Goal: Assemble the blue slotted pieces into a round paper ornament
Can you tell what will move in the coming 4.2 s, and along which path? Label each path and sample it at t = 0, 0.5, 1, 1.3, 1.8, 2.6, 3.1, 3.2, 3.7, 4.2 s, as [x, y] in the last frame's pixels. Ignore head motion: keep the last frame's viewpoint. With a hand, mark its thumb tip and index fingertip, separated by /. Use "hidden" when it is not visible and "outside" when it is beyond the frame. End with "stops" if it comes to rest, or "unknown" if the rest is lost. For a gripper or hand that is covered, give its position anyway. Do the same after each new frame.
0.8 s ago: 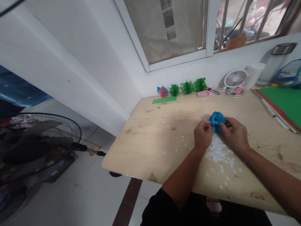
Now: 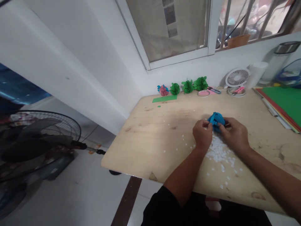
blue slotted paper ornament: [216, 121] [217, 121] [217, 121] [218, 121] [218, 120] [218, 121] [215, 126] [214, 127] [210, 133] [211, 133]
left hand: [210, 125]/[210, 125] [211, 126]/[212, 127] [211, 126]/[212, 127] [214, 126]/[215, 127] [212, 128]/[215, 127] [213, 128]/[217, 124] [207, 121]/[206, 116] [210, 122]/[209, 116] [216, 128]/[212, 124] [214, 125]/[213, 121]
right hand: [219, 124]/[218, 121] [220, 124]/[219, 122] [219, 123]/[219, 122] [219, 123]/[220, 121] [219, 123]/[219, 122] [218, 126]/[218, 122] [218, 125]/[216, 124] [217, 126]/[215, 126] [214, 131]/[210, 131] [213, 131]/[208, 129]

